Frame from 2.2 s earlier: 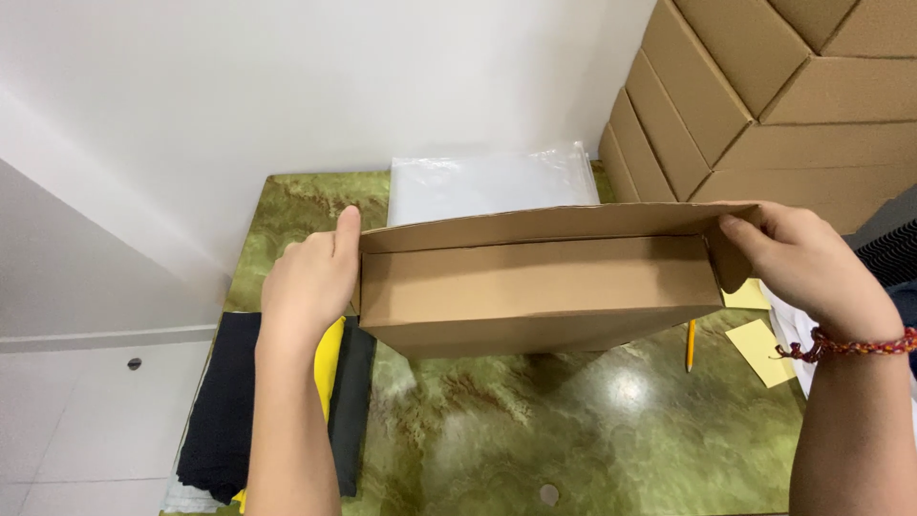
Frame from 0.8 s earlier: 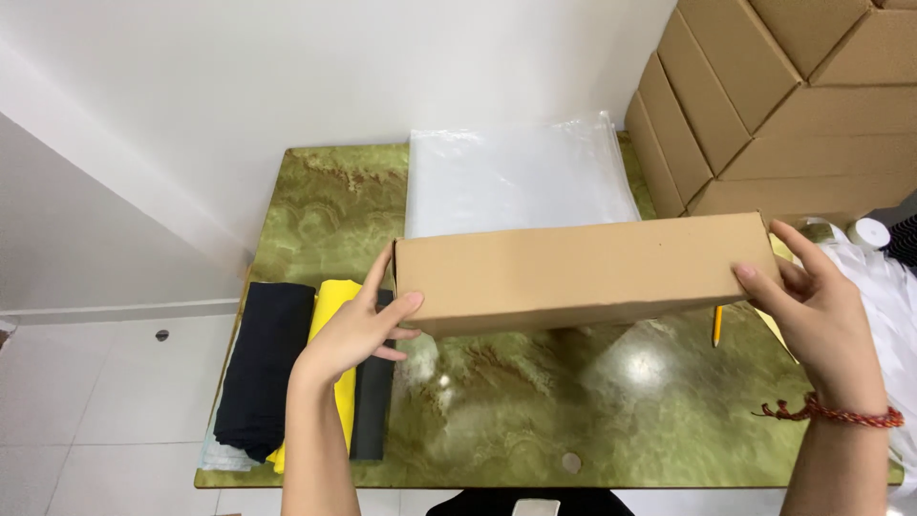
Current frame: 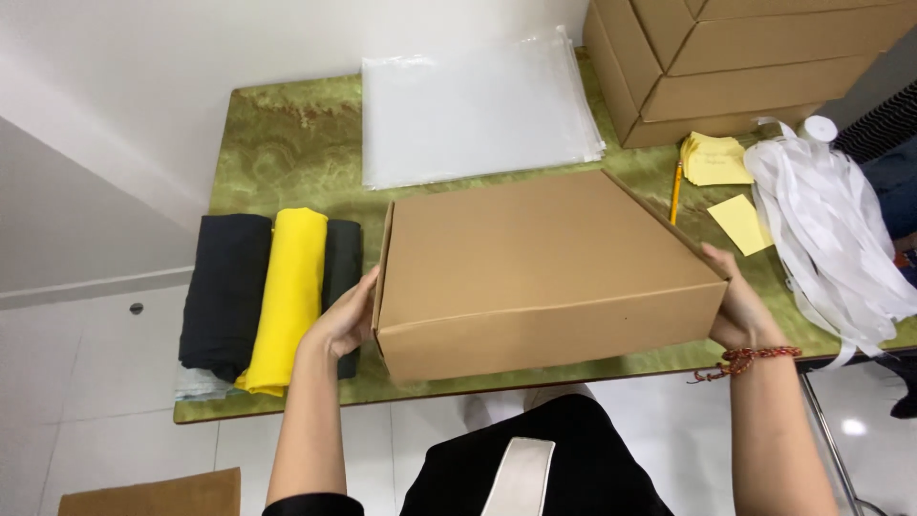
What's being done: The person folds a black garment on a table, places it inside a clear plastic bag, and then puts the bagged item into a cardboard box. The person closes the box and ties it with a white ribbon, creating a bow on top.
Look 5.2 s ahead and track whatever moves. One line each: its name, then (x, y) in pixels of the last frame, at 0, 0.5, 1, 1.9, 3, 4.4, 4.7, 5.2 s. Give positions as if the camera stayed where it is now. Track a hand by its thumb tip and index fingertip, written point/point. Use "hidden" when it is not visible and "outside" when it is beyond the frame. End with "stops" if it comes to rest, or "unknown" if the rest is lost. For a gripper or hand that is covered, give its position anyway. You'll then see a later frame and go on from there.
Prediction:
brown cardboard box: (537, 280) (534, 260) (540, 254) stops
white ribbon strip: hidden hidden hidden (815, 262) (638, 320) (523, 435) (529, 400) (548, 401)
left hand: (380, 265)/(408, 268) (461, 262)/(420, 266) (649, 280)/(627, 252) (813, 232)/(805, 250) (572, 409)/(574, 427) (494, 471)/(529, 421) (392, 458)/(416, 432) (532, 415)/(521, 429)
right hand: (703, 244)/(670, 257) (663, 269)/(654, 229) (760, 255)/(751, 233) (850, 296)/(841, 291) (615, 321)/(577, 312) (544, 420)/(538, 436) (655, 365)/(664, 388) (566, 389)/(580, 409)

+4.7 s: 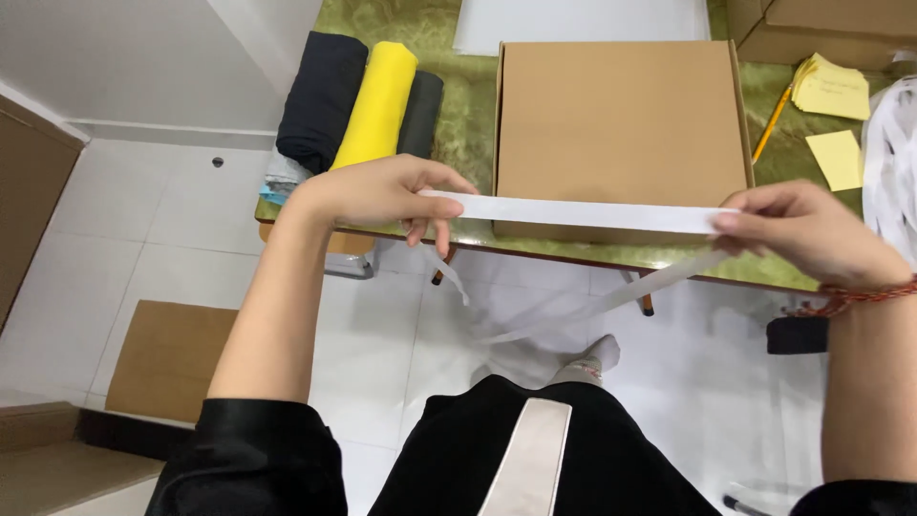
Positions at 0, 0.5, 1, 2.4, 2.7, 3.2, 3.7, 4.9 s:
brown cardboard box: (622, 136) (622, 136) (622, 136) (622, 136) (622, 136) (614, 138) (633, 134) outside
white ribbon strip: (587, 215) (606, 215) (629, 207) (605, 140) (605, 142) (606, 146) (617, 111) (553, 98)
left hand: (462, 210)/(481, 211) (591, 217)/(574, 236) (505, 205)/(493, 214) (483, 123)/(480, 139) (481, 127)/(482, 141) (479, 146)/(481, 163) (473, 137)/(472, 146) (579, 90)/(575, 92)
right hand: (717, 222)/(717, 249) (626, 210)/(634, 232) (761, 206)/(764, 210) (728, 155)/(718, 164) (724, 166)/(708, 169) (726, 167)/(729, 176) (749, 156)/(729, 160) (698, 92)/(684, 92)

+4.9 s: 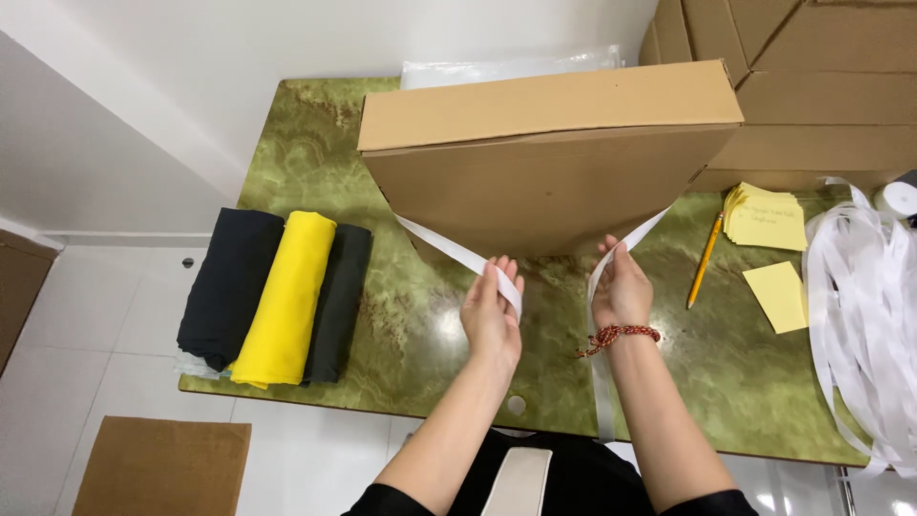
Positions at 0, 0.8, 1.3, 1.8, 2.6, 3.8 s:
white ribbon strip: (473, 261) (572, 255) (574, 256) (566, 261) (527, 253) (515, 263)
left hand: (490, 267)/(492, 260) (594, 246)/(584, 268) (583, 246)/(576, 248) (566, 252)/(565, 266) (449, 286)/(452, 275) (425, 283)/(430, 283)
right hand: (621, 244)/(609, 240) (575, 265)/(575, 263) (577, 255)/(580, 260) (580, 257)/(589, 263) (542, 256)/(542, 262) (535, 266)/(533, 278)

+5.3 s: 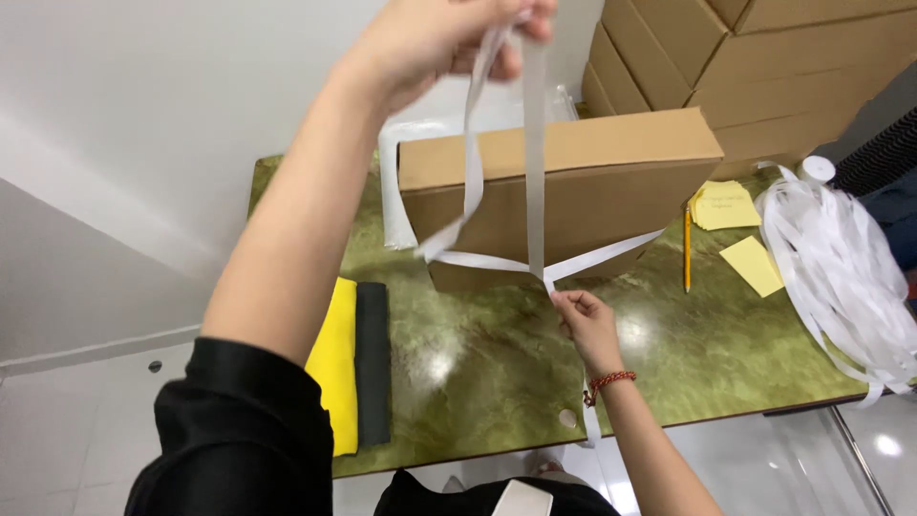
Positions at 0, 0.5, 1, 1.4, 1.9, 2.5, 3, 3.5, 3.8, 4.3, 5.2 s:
brown cardboard box: (552, 196) (552, 196) (552, 196) (552, 196) (552, 196) (552, 196) (552, 196) (552, 201) (542, 201) (534, 189) (503, 333)
white ribbon strip: (540, 271) (545, 266) (536, 269) (544, 275) (551, 242) (544, 245) (535, 244) (535, 253) (528, 245) (511, 227) (450, 318)
left hand: (524, 3)/(546, 12) outside/(542, 15) (520, 33)/(520, 62) (546, 248)/(516, 213) (558, 161)/(542, 167) (539, 160)/(527, 156) (572, 191)/(540, 130) (556, 229)/(543, 143) (546, 204)/(539, 130) (492, 147)/(482, 101) (466, 385)/(471, 274)
right hand: (554, 295)/(556, 305) (561, 304)/(561, 314) (551, 303)/(549, 311) (553, 301)/(550, 310) (552, 295)/(543, 305) (534, 293)/(521, 307) (521, 279)/(512, 292) (518, 301)/(512, 306) (529, 307)/(523, 309) (551, 321)/(555, 332) (571, 245)/(539, 245)

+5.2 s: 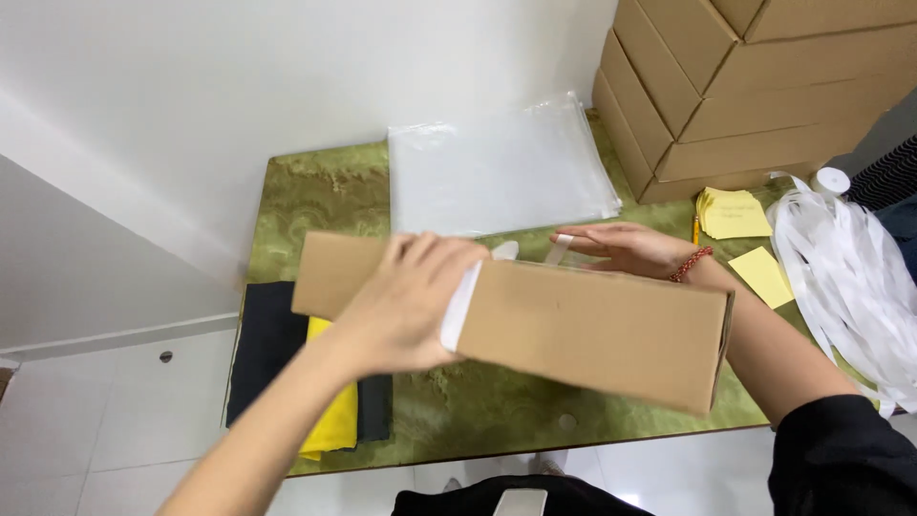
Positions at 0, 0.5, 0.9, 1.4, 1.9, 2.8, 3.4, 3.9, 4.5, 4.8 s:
brown cardboard box: (516, 318) (507, 340) (519, 334) (521, 335) stops
white ribbon strip: (464, 301) (520, 311) (520, 321) (523, 320) (518, 319) stops
left hand: (479, 363)/(488, 254) (490, 409)/(510, 403) (527, 422)/(520, 385) (521, 356)/(522, 344) (528, 333)/(523, 333) (523, 329)/(520, 328) (520, 333)/(520, 329) (519, 332)/(520, 329) (507, 327)/(508, 316) (430, 302)/(409, 284)
right hand: (586, 234)/(554, 235) (529, 284)/(521, 273) (525, 305)/(520, 300) (518, 334)/(515, 323) (491, 382)/(490, 375) (495, 356)/(499, 371) (495, 361)/(502, 363) (481, 375)/(504, 365) (566, 331)/(578, 329) (613, 349)/(620, 355)

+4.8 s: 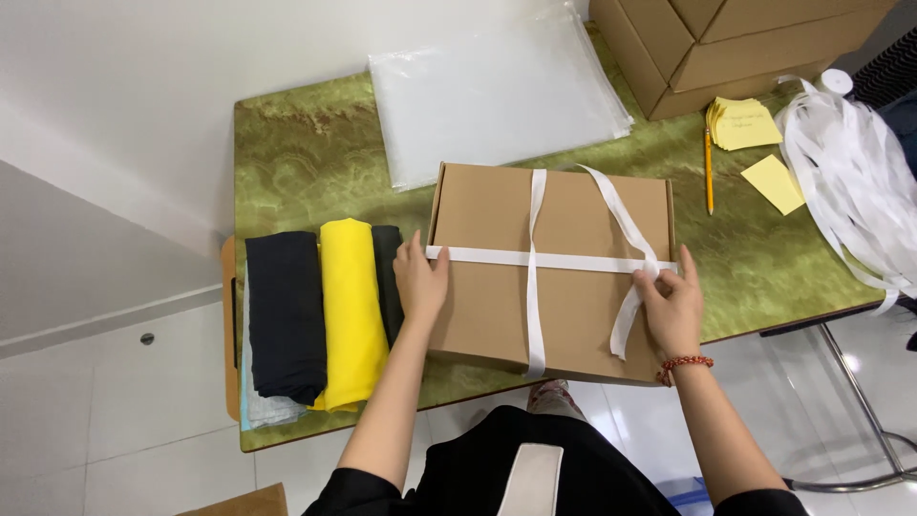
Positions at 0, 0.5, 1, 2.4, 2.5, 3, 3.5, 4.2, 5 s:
white ribbon strip: (533, 259) (530, 262) (552, 264) (543, 263) (544, 264) (557, 258) (543, 268) stops
left hand: (444, 250)/(417, 233) (429, 262)/(424, 243) (485, 273)/(470, 252) (551, 271)/(539, 274) (553, 273)/(541, 275) (572, 239)/(566, 232) (562, 272)/(569, 278) (567, 286)/(566, 276) (553, 285)/(557, 277)
right hand: (639, 277)/(645, 283) (646, 283)/(649, 290) (556, 296)/(557, 301) (553, 165)/(551, 166) (554, 165)/(553, 165) (571, 287)/(562, 300) (571, 201)/(575, 205) (579, 202)/(582, 207) (573, 288)/(582, 266)

